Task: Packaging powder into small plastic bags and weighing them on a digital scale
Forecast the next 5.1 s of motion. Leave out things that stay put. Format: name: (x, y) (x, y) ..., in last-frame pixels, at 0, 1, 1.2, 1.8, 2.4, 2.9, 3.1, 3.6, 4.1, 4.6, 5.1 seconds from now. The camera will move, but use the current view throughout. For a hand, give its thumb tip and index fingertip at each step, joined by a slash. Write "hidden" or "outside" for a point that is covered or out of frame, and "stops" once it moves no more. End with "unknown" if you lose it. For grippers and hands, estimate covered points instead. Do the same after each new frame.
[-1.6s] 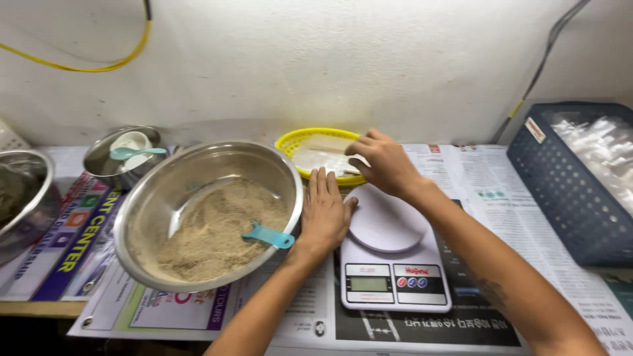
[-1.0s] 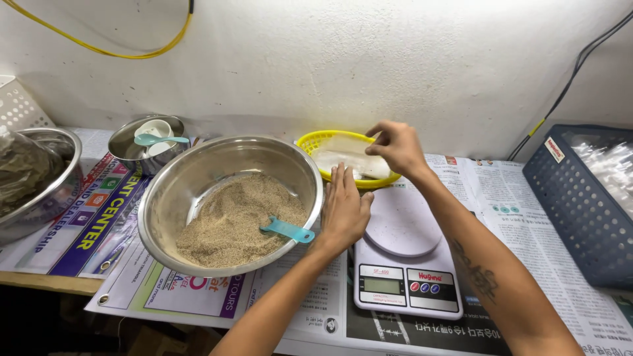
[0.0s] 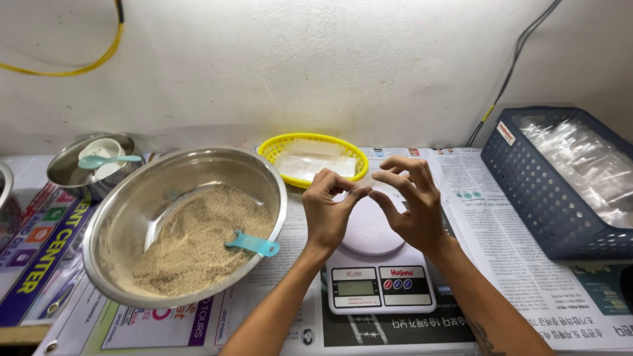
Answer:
teal measuring scoop: (253, 243) (253, 243) (253, 243) (253, 243) (183, 249) (205, 243) (210, 238) (223, 204) (218, 173) (210, 210) (192, 211)
small clear plastic bag: (368, 184) (374, 207) (372, 209) (294, 265) outside (97, 180) (100, 176) (121, 183) (145, 184) stops
left hand: (372, 187)/(356, 189) (385, 209)/(371, 186) (381, 210)/(366, 206) (317, 276)/(309, 264) (51, 221)/(64, 226) (126, 181)/(118, 193) (129, 178)/(122, 190) (146, 185)/(140, 192) (157, 196)/(147, 188) stops
right hand: (369, 191)/(371, 174) (368, 210)/(365, 216) (374, 208)/(369, 212) (358, 205)/(354, 202) (165, 240)/(176, 235) (158, 264)/(154, 259) (163, 263)/(160, 257) (208, 191)/(198, 184) (214, 163)/(209, 163) (203, 196)/(191, 198) (186, 209)/(184, 205)

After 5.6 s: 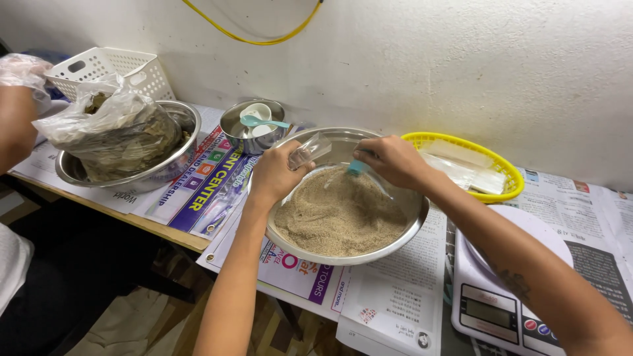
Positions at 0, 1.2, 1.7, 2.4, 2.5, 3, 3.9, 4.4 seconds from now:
teal measuring scoop: (357, 166) (397, 135) (361, 139) (355, 132) (365, 120) (384, 152) (363, 218) (367, 222)
small clear plastic bag: (310, 150) (323, 169) (320, 171) (321, 164) (322, 158) (327, 132) (313, 123) (366, 127)
left hand: (314, 165)/(308, 156) (338, 190)/(322, 179) (336, 195)/(326, 186) (337, 191)/(330, 182) (333, 187)/(326, 181) (316, 130)/(350, 158) (314, 113)/(339, 125) (376, 129)/(391, 147)
right hand: (359, 154)/(357, 158) (421, 108)/(410, 116) (378, 108)/(370, 120) (370, 103)/(362, 114) (383, 91)/(374, 103) (393, 126)/(390, 141) (371, 222)/(370, 222) (418, 185)/(432, 187)

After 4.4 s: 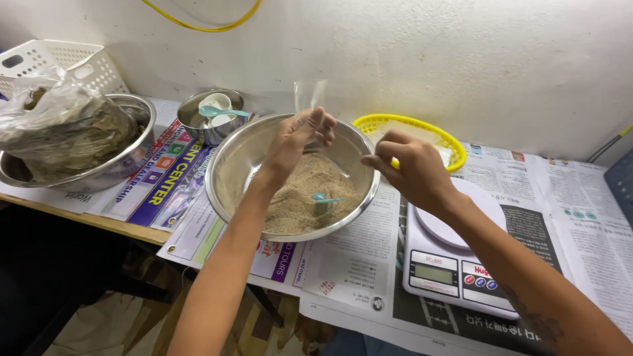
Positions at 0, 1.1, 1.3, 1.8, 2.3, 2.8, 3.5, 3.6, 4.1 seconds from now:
small clear plastic bag: (311, 107) (491, 135) (523, 147) (467, 193) (461, 191) (465, 186) (466, 194) stops
left hand: (319, 107)/(337, 126) (488, 128)/(483, 102) (514, 162)/(488, 130) (461, 202)/(454, 191) (458, 207)/(455, 191) (463, 198)/(458, 196) (458, 205)/(454, 193) (459, 205)/(455, 195) (460, 191)/(460, 195)
right hand: (365, 161)/(379, 162) (472, 166)/(478, 165) (497, 171)/(502, 172) (474, 203)/(479, 198) (462, 205)/(468, 206) (461, 203)/(470, 190) (464, 203)/(469, 193) (464, 200)/(467, 194) (475, 192)/(471, 189)

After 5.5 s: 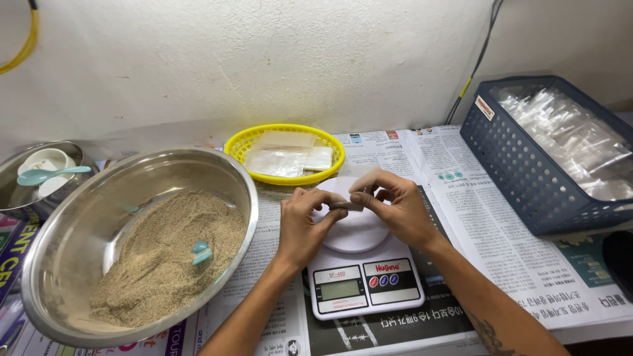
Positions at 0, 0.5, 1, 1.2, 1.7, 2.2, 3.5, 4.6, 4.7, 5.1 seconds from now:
small clear plastic bag: (349, 196) (344, 191) (342, 176) (352, 179) (545, 123) outside hidden hidden hidden hidden
left hand: (350, 211)/(343, 204) (335, 205)/(334, 199) (333, 196)/(326, 185) (344, 199)/(339, 190) (462, 158)/(452, 169) (554, 149)/(555, 144) (474, 181)/(478, 171) (331, 221)/(316, 233) (330, 220)/(315, 231) (314, 189)/(310, 187)
right hand: (347, 194)/(346, 191) (356, 184)/(355, 183) (351, 158)/(348, 154) (361, 160)/(359, 154) (569, 105)/(574, 102) outside (583, 144)/(588, 127) (300, 150)/(293, 140) (303, 145)/(292, 135) (314, 142)/(314, 136)

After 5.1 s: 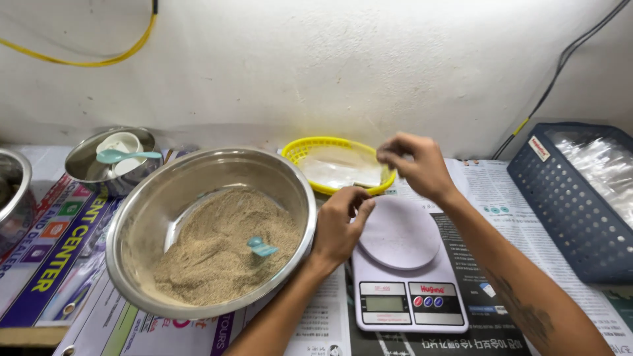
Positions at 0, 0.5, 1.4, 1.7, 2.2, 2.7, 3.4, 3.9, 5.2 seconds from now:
teal measuring scoop: (261, 248) (261, 248) (261, 248) (261, 248) (261, 248) (261, 245) (244, 251) (235, 224) (236, 246)
small clear plastic bag: (370, 173) (384, 213) (397, 224) (401, 229) (390, 251) (210, 308) (167, 198) (163, 201) (183, 174)
left hand: (375, 200)/(370, 198) (384, 202)/(381, 202) (411, 228)/(402, 215) (412, 235)/(411, 220) (408, 272)/(378, 270) (248, 314)/(250, 303) (179, 208)/(176, 207) (177, 215)/(177, 211) (190, 185)/(187, 180)
right hand: (378, 156)/(378, 151) (390, 213)/(391, 204) (410, 216)/(405, 216) (407, 228)/(407, 235) (451, 218)/(429, 208) (260, 267)/(258, 254) (217, 275)/(212, 268) (209, 247)/(203, 245) (210, 255)/(206, 258)

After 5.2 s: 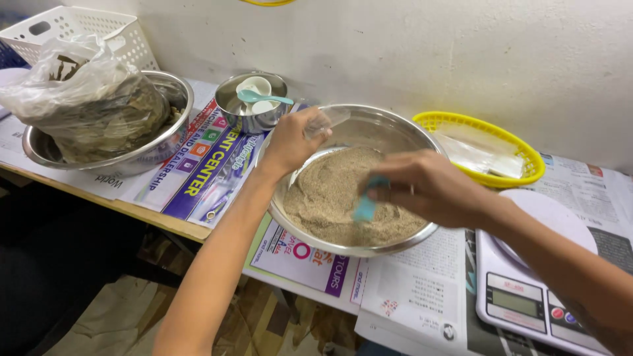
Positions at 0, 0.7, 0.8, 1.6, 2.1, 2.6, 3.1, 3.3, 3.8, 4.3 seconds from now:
teal measuring scoop: (369, 198) (419, 211) (411, 213) (394, 144) (370, 140) (415, 116) (410, 101) (395, 100) (388, 102) (402, 228)
small clear plastic bag: (327, 120) (331, 126) (331, 126) (328, 128) (327, 128) (331, 135) (337, 137) (340, 139) (330, 131) (377, 93)
left hand: (331, 132)/(329, 127) (342, 138)/(333, 136) (345, 137)/(331, 137) (333, 139)/(329, 136) (339, 146)/(329, 144) (345, 158)/(329, 153) (351, 165)/(342, 157) (354, 170)/(346, 160) (346, 154)/(343, 148) (383, 78)/(410, 85)
right hand: (368, 195)/(360, 198) (434, 210)/(415, 212) (415, 210)/(399, 214) (395, 134)/(393, 138) (370, 129)/(371, 136) (434, 98)/(429, 101) (440, 82)/(429, 84) (423, 79)/(412, 80) (405, 94)/(391, 85) (425, 237)/(428, 223)

